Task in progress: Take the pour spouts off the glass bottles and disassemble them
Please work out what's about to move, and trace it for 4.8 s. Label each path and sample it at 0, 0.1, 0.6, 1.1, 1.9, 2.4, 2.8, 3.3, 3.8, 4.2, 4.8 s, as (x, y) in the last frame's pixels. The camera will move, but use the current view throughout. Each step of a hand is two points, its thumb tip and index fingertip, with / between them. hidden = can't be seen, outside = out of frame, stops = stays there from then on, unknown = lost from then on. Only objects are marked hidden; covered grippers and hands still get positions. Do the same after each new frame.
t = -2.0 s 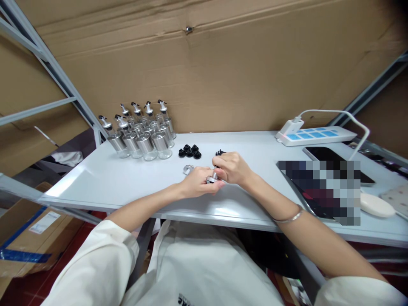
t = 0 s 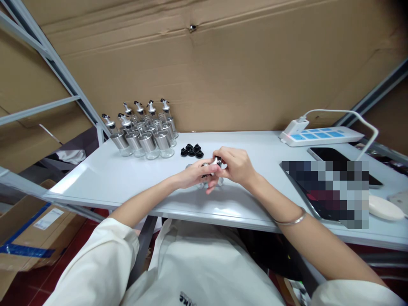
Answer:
silver pour spout body: (214, 165) (210, 170) (207, 170) (210, 172) (199, 154) (198, 154) (199, 155) stops
black spout lever: (219, 161) (218, 163) (218, 167) (219, 167) (234, 144) (228, 156) stops
left hand: (219, 165)/(216, 173) (218, 162)/(214, 177) (226, 188)/(211, 180) (216, 183)/(213, 179) (213, 158)/(206, 157) (212, 158)/(205, 156) (214, 159)/(205, 156) (214, 158)/(204, 150) stops
right hand: (211, 164)/(212, 162) (210, 164)/(213, 163) (206, 173)/(218, 168) (211, 167)/(219, 167) (234, 139)/(235, 144) (234, 158)/(229, 159) (230, 158)/(226, 157) (231, 154)/(227, 157) (232, 155)/(228, 156) (229, 155)/(225, 154) (229, 155)/(224, 157)

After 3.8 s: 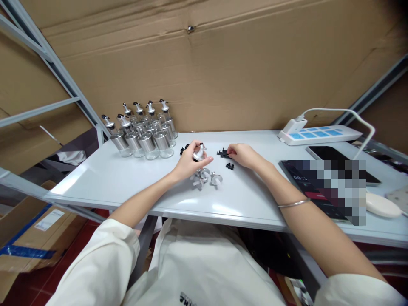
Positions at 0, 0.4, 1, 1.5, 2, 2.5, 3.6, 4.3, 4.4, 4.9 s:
silver pour spout body: (199, 155) (199, 155) (201, 155) (200, 156) (201, 156) (201, 156) (202, 158) (205, 163) stops
small black spout cap: (201, 144) (202, 144) (204, 146) (204, 146) (204, 146) (204, 147) (207, 149) (209, 156) hidden hidden
left hand: (213, 158)/(203, 150) (214, 159)/(204, 150) (214, 160)/(204, 151) (214, 160)/(205, 152) (214, 160)/(205, 152) (214, 161)/(205, 153) (216, 164)/(207, 153) (219, 175)/(208, 171) (220, 178)/(210, 174) (220, 173)/(210, 167)
right hand: (231, 155)/(227, 155) (229, 155)/(224, 153) (228, 154)/(223, 157) (232, 158)/(225, 153) (231, 156)/(226, 155) (228, 157)/(223, 156) (232, 149)/(225, 149) (214, 158)/(208, 156) (213, 159)/(209, 160) (212, 154)/(214, 160)

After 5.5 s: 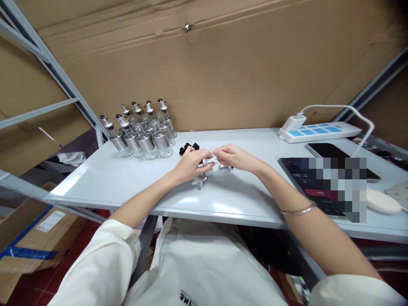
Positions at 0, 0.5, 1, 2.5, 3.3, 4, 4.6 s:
silver pour spout body: (208, 161) (203, 156) (200, 152) (201, 152) (208, 162) stops
small black spout cap: hidden (223, 146) hidden hidden (223, 163) stops
black spout stopper: (201, 163) (196, 159) (193, 155) (195, 156) (201, 164) stops
left hand: (213, 164)/(210, 162) (210, 157)/(205, 159) (208, 154)/(202, 155) (209, 153)/(205, 155) (215, 165)/(215, 163) stops
right hand: (212, 153)/(225, 160) (221, 141)/(229, 154) (239, 149)/(233, 150) (232, 168)/(233, 168) (227, 160)/(222, 163) (238, 154)/(232, 154) (240, 167)/(226, 163)

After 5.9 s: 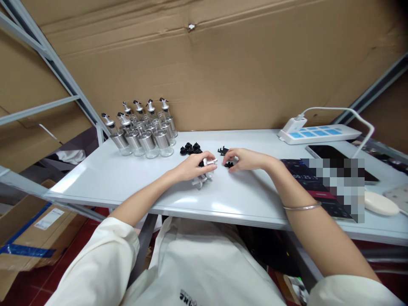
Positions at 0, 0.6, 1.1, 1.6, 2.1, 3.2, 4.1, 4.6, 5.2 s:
silver pour spout body: (208, 162) (209, 162) (213, 152) (210, 156) (205, 151) (211, 151) (222, 133) (216, 157) (208, 168)
black spout stopper: (201, 163) (204, 162) (207, 151) (204, 155) (201, 151) (204, 149) (201, 138) (202, 147) (202, 148)
left hand: (216, 167)/(215, 162) (218, 173)/(208, 156) (208, 154)/(208, 149) (204, 157)/(203, 158) (201, 142)/(195, 156) (203, 154)/(204, 147) (200, 139)/(203, 136) (202, 146)/(206, 146) (199, 155)/(207, 160)
right hand: (230, 171)/(223, 166) (210, 164)/(210, 162) (212, 153)/(215, 161) (209, 156)/(218, 165) (205, 153)/(210, 160) (210, 146)/(217, 158) (226, 136)/(222, 139) (219, 156)/(219, 157) (209, 165)/(205, 168)

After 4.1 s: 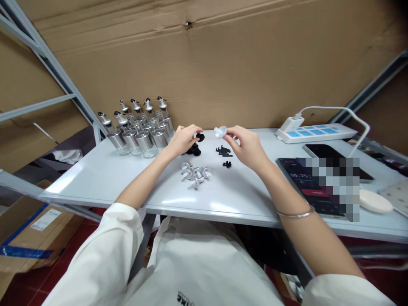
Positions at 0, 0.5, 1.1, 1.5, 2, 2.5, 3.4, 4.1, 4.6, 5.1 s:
silver pour spout body: (220, 132) (214, 156) (206, 167) hidden hidden hidden hidden hidden hidden hidden
black spout stopper: (200, 137) (201, 146) (200, 148) (200, 148) (200, 148) (200, 148) (200, 148) (200, 148) hidden hidden
silver and black pour spout with lever: (121, 118) (121, 118) (121, 118) (121, 118) (121, 118) (122, 119) (118, 119) (116, 118) (204, 135) (215, 148)
left hand: (198, 138)/(201, 135) (200, 145)/(205, 146) (197, 154)/(205, 159) (200, 167)/(202, 166) (127, 123)/(120, 119) (125, 120)/(121, 117) (123, 121)/(118, 118) (118, 118)/(116, 116) (211, 145)/(205, 133) (214, 156)/(213, 146)
right hand: (223, 135)/(220, 138) (217, 155)/(217, 156) (207, 165)/(203, 168) (207, 172)/(204, 176) (207, 160)/(205, 160) (209, 206)/(193, 158) (198, 196)/(191, 158) (197, 192)/(190, 158) (211, 144)/(209, 128) (219, 136)/(218, 146)

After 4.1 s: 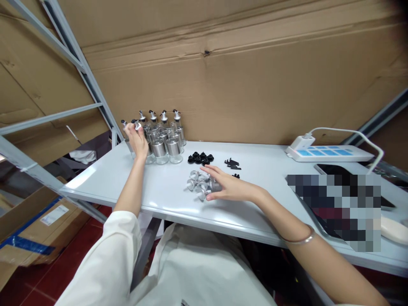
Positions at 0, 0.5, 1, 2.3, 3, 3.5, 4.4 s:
silver and black pour spout with lever: (137, 126) (216, 147) (225, 160) (219, 160) (218, 164) stops
left hand: (139, 126)/(137, 124) (223, 156)/(216, 145) (224, 167)/(223, 158) (223, 169)/(214, 160) (223, 174)/(218, 163) (219, 170)/(217, 169) (217, 173)/(218, 168)
right hand: (206, 200)/(200, 167) (223, 155)/(221, 140) (231, 149)/(229, 158) (220, 164)/(220, 154) (225, 168)/(216, 160) (222, 167)/(225, 160) (222, 170)/(217, 164)

